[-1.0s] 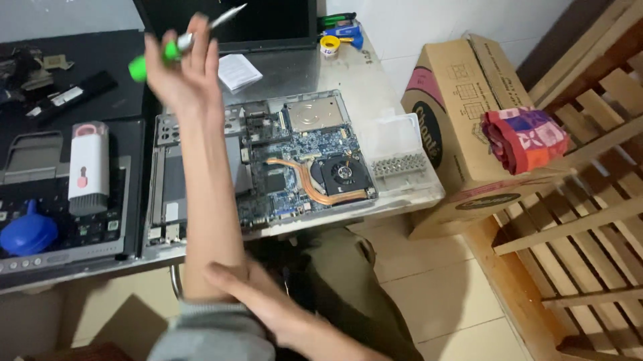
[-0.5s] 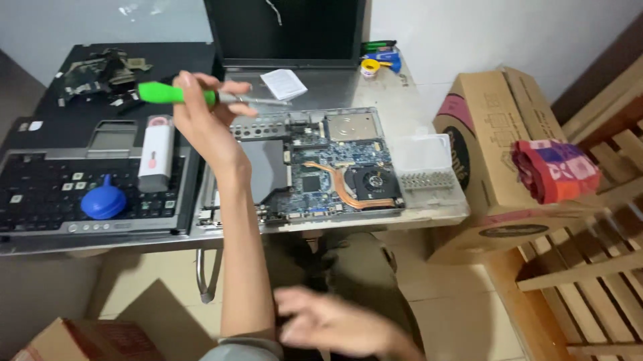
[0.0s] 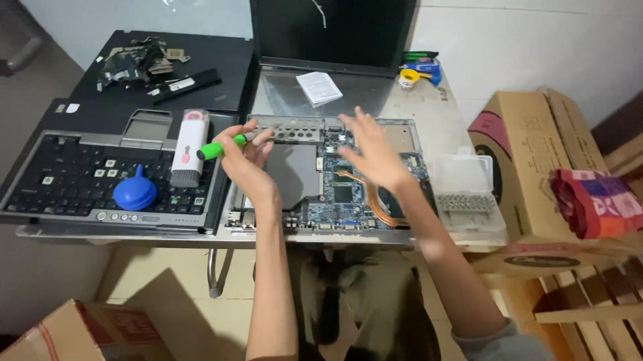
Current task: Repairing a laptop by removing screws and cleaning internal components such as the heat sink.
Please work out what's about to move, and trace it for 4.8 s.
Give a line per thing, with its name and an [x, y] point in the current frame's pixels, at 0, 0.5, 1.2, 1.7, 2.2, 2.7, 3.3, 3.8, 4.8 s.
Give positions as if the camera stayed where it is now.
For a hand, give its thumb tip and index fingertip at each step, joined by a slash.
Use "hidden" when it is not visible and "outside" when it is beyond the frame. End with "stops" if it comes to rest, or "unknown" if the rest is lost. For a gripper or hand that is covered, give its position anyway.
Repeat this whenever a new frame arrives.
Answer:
green-handled screwdriver: [239, 140] [271, 142] [266, 143] [270, 147] [284, 142] [328, 151] [320, 149] [328, 156] [301, 108]
left hand: [221, 136]/[237, 129] [235, 135]/[271, 125] [230, 134]/[265, 128] [239, 135]/[267, 134] [270, 132]/[283, 137] [318, 134]/[327, 146] [306, 135]/[321, 142] [309, 141]/[328, 148] [309, 98]/[300, 110]
right hand: [339, 149]/[341, 117] [348, 143]/[316, 67] [409, 80]/[407, 9] [383, 162]/[376, 104] [390, 181]/[390, 168] [459, 207]/[460, 198] [468, 202]/[469, 196] [385, 171]/[387, 162] [357, 148]/[366, 141]

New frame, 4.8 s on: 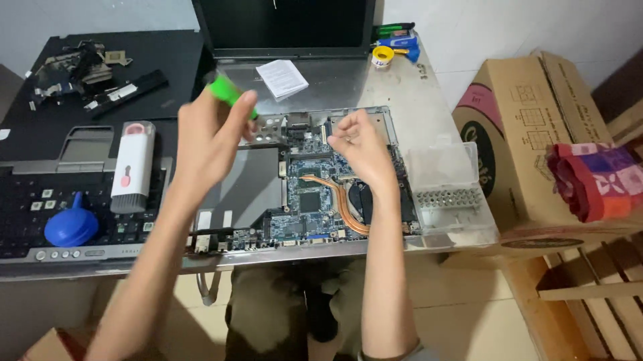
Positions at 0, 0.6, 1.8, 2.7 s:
green-handled screwdriver: [247, 108] [268, 105] [263, 108] [260, 91]
left hand: [253, 96]/[249, 110] [278, 93]/[263, 105] [264, 110]/[268, 87] [266, 99]/[267, 77]
right hand: [333, 142]/[342, 132] [334, 145]/[333, 144] [333, 144]/[330, 144] [247, 90]/[241, 65]

